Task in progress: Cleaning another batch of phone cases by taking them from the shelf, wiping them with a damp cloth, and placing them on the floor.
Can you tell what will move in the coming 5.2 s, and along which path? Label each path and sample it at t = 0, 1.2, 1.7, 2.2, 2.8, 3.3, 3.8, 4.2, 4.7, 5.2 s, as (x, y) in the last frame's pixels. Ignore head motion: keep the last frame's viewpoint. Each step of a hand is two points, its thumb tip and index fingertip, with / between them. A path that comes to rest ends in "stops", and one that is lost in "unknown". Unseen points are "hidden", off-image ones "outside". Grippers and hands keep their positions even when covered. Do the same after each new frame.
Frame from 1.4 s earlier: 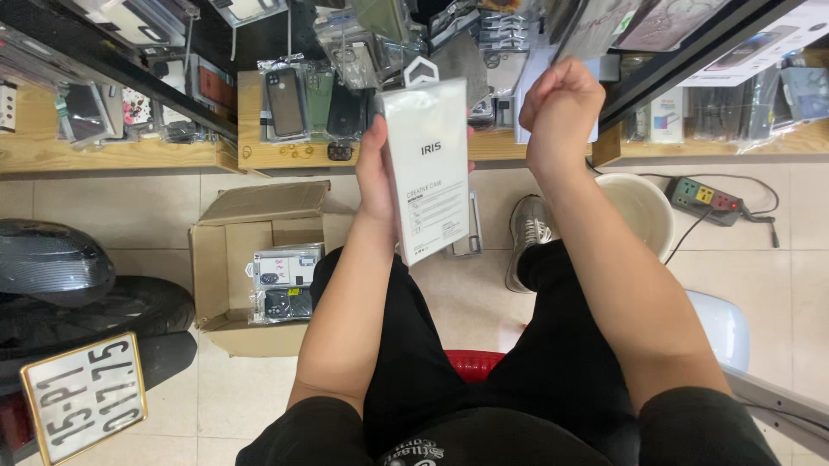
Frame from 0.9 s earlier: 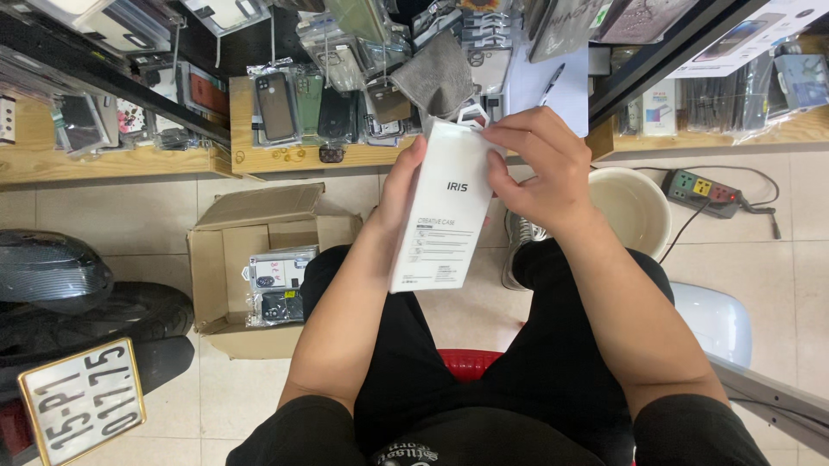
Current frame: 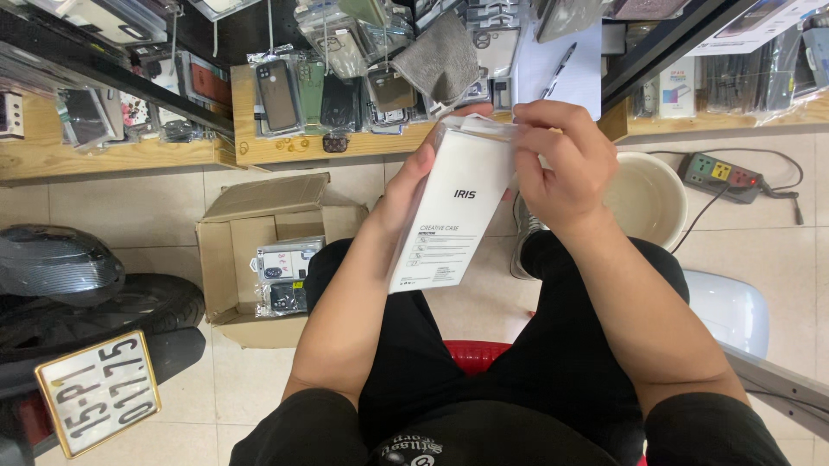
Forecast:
gold-trim phone case in clear IRIS box: (453, 207) (471, 180) (448, 192) (412, 164) (340, 62) (349, 55) stops
white plastic hanger tab: (482, 119) (515, 124) (548, 104) (566, 76) (577, 54) (506, 81) (422, 85) (384, 77) (468, 118) (478, 159)
gray cleaning cloth: (438, 61) (438, 61) (438, 61) (438, 61) (438, 61) (438, 61) (438, 61) (442, 57) (515, 91) (509, 139)
left hand: (431, 147)/(491, 106) (479, 204)/(478, 110) (414, 192)/(446, 104) (328, 115)/(392, 69) (296, 77)/(310, 74) (310, 77)/(289, 72) (413, 83)/(420, 84) (374, 79)/(380, 77) (460, 115)/(462, 107) (480, 149)/(479, 147)
right hand: (536, 129)/(520, 145) (532, 166)/(527, 117) (597, 116)/(555, 103) (612, 84)/(574, 78) (615, 62)/(582, 62) (533, 75)/(505, 86) (493, 43)/(460, 74) (463, 69)/(463, 78) (510, 119)/(533, 108) (507, 195)/(532, 186)

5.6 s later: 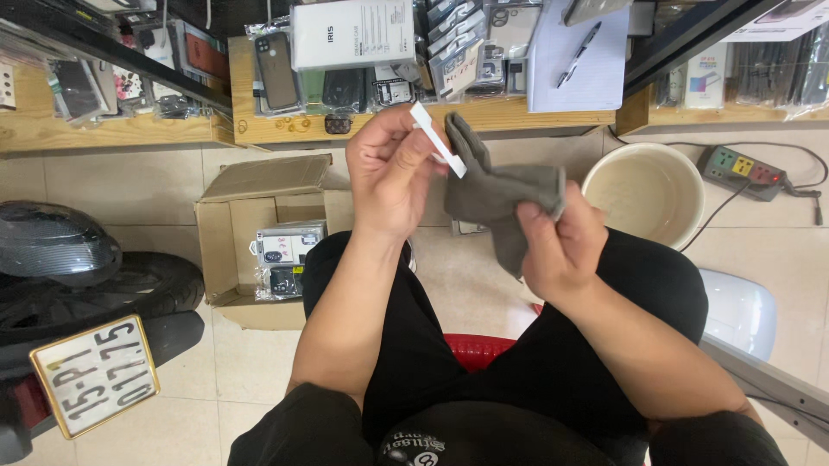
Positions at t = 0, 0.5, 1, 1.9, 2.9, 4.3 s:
white plastic hanger tab: (438, 140) (500, 193) (510, 185) (518, 222) (481, 159) (506, 176)
gray cleaning cloth: (499, 192) (529, 170) (533, 194) (555, 186) (527, 194) (541, 210)
left hand: (428, 137)/(431, 134) (499, 196)/(497, 192) (510, 204)/(511, 202) (516, 217)/(519, 214) (480, 162)/(470, 158) (517, 226)/(507, 163)
right hand: (530, 209)/(525, 214) (545, 203)/(535, 190) (537, 223)/(526, 216) (555, 209)/(559, 201) (555, 179)/(543, 174) (556, 187)/(555, 184)

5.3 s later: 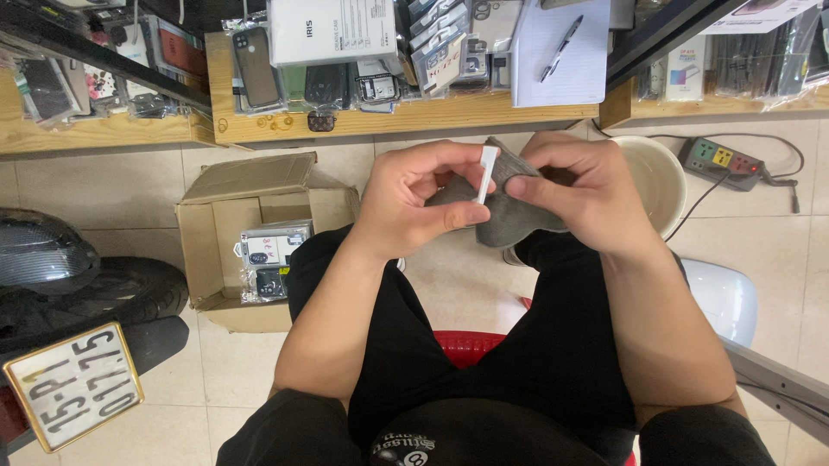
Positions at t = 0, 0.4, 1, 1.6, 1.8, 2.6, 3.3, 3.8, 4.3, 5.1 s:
white plastic hanger tab: (486, 175) (484, 168) (504, 180) (500, 173) (504, 171) (505, 192) (507, 183) (504, 160) (475, 155) (486, 180)
gray cleaning cloth: (512, 201) (520, 220) (541, 189) (537, 186) (538, 184) (541, 168) (540, 197) (511, 216) (510, 199) (534, 197)
left hand: (494, 225)/(490, 165) (492, 218)/(484, 159) (513, 212)/(508, 159) (509, 203)/(504, 154) (510, 205)/(503, 157) (512, 222)/(512, 186) (510, 213)/(518, 173) (508, 195)/(507, 149) (488, 187)/(480, 152) (511, 214)/(478, 179)
right hand: (507, 191)/(511, 193) (524, 198)/(532, 175) (512, 187)/(522, 184) (503, 178)/(504, 185) (514, 175)/(519, 179) (524, 164)/(529, 172) (527, 163)/(537, 153) (489, 181)/(499, 174) (506, 186)/(509, 179) (524, 169)/(549, 166)

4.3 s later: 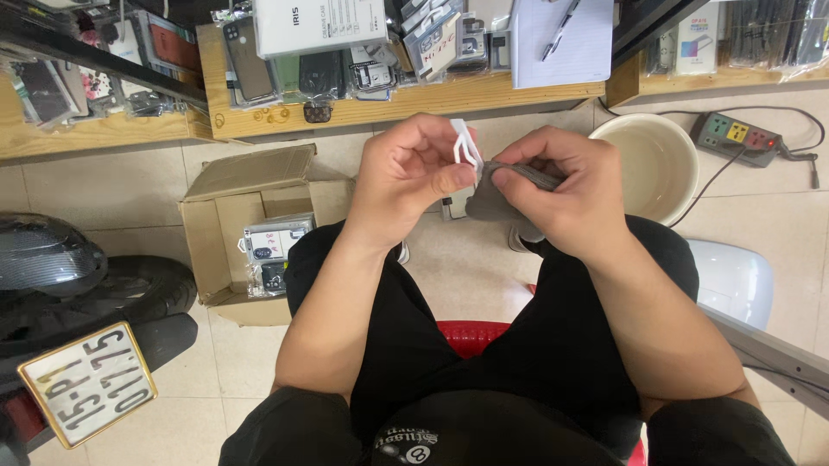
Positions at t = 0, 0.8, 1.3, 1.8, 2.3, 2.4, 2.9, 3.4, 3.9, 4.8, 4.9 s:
gold-trim phone case in clear IRIS box: (321, 22) (321, 22) (321, 22) (321, 22) (321, 22) (321, 22) (315, 19) (328, 28) (400, 80) (446, 190) (443, 189)
white plastic hanger tab: (465, 146) (477, 172) (474, 173) (302, 75) (296, 74) (287, 71) (232, 94) (212, 92) (385, 58) (455, 139) (452, 148)
gray cleaning cloth: (503, 192) (526, 190) (524, 180) (497, 112) (415, 19) (414, 13) (435, 4) stops
left hand: (480, 179)/(470, 142) (503, 208)/(468, 172) (502, 206)/(465, 173) (317, 82)/(296, 81) (303, 75)/(296, 79) (294, 70)/(289, 76) (205, 97)/(231, 81) (185, 94)/(227, 79) (386, 82)/(400, 71) (462, 172)/(461, 173) (458, 161)/(462, 162)
right hand: (500, 177)/(503, 170) (518, 158)/(545, 154) (532, 143)/(556, 145) (506, 85)/(506, 84) outside outside (357, 72)/(355, 5) (372, 99)/(398, 53) (448, 149)/(492, 95) (462, 133)/(460, 135) (462, 130)/(460, 136)

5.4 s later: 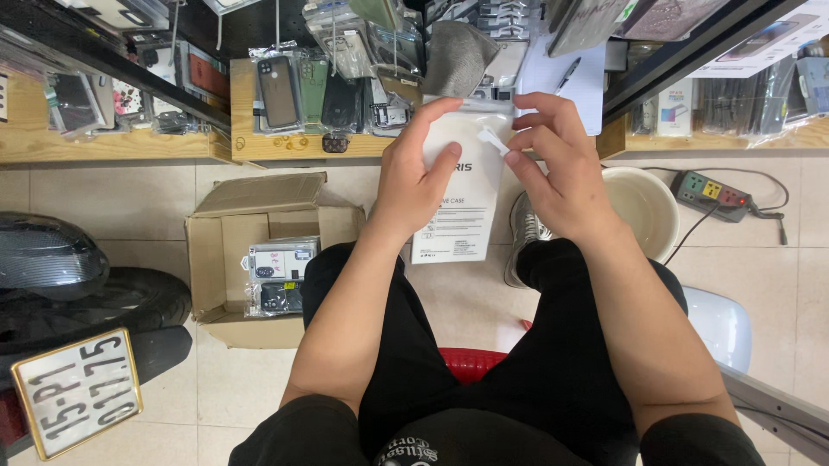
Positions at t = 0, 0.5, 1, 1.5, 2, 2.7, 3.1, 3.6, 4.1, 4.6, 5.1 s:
gold-trim phone case in clear IRIS box: (460, 181) (468, 195) (473, 195) (494, 201) (484, 206) (498, 204) (492, 208) (488, 211) (491, 210) (505, 227) (495, 225)
white plastic hanger tab: (494, 140) (507, 138) (501, 150) (514, 146) (502, 148) (517, 110) (531, 119) (523, 120) (519, 111) (535, 132) (538, 138)
left hand: (454, 151)/(460, 105) (492, 174)/(484, 135) (493, 171)/(481, 146) (491, 171)/(483, 154) (466, 160)/(462, 155) (462, 164)/(526, 171) (464, 172)/(514, 149) (462, 174)/(503, 136) (448, 169)/(509, 160) (474, 182)/(526, 199) (482, 189)/(509, 141)
right hand: (513, 152)/(514, 159) (524, 154)/(520, 159) (522, 160)/(516, 162) (522, 157)/(519, 160) (520, 163)/(517, 152) (537, 142)/(543, 130) (526, 159)/(522, 155) (518, 160)/(512, 159) (512, 160)/(511, 164) (522, 167)/(547, 182) (510, 177)/(540, 153)

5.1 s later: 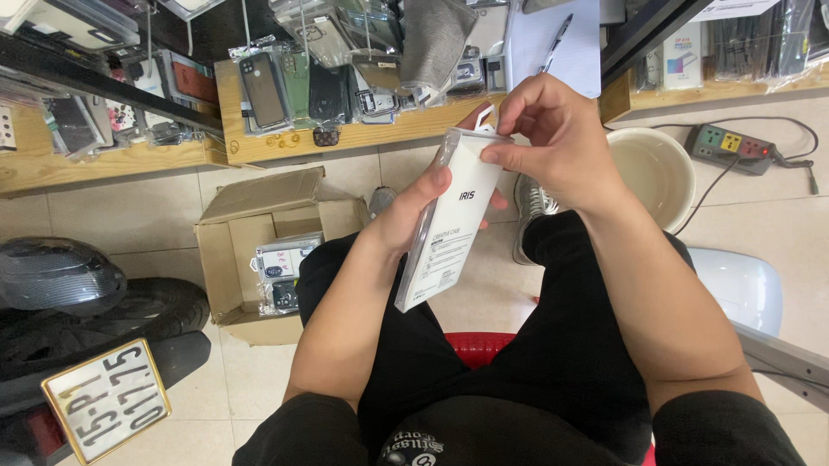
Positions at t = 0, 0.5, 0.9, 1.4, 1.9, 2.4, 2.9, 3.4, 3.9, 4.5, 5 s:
gold-trim phone case in clear IRIS box: (451, 217) (419, 157) (435, 115) (432, 94) (462, 134) (455, 124) stops
white plastic hanger tab: (486, 119) (382, 84) (361, 63) (348, 105) (415, 134) (409, 127) (409, 127) (409, 127) hidden hidden hidden
gray cleaning cloth: (435, 41) (435, 41) (435, 41) (435, 41) (435, 41) (435, 41) (435, 41) (435, 41) (435, 41) (435, 41) (418, 49)
black-trim phone case in clear box: hidden (458, 201) (458, 201) (458, 201) (458, 201) (458, 201) (454, 191) (420, 178) (461, 52) (314, 112) (327, 124)
left hand: (447, 177)/(483, 119) (420, 128)/(386, 79) (382, 100)/(386, 94) (358, 110)/(342, 113) (518, 201)/(514, 181) (554, 276)/(546, 276) (563, 290)/(545, 294) (585, 307)/(565, 298) (470, 173)/(471, 153) (242, 92)/(308, 48) (244, 89)/(330, 55)
right hand: (483, 159)/(511, 131) (428, 228)/(435, 131) (484, 124)/(498, 88) (507, 100)/(504, 91) (507, 144)/(508, 143) (509, 140)/(509, 154) (441, 230)/(463, 189) (420, 224)/(423, 169) (453, 178)/(476, 76) (456, 80)/(463, 78) (435, 68)/(451, 58)

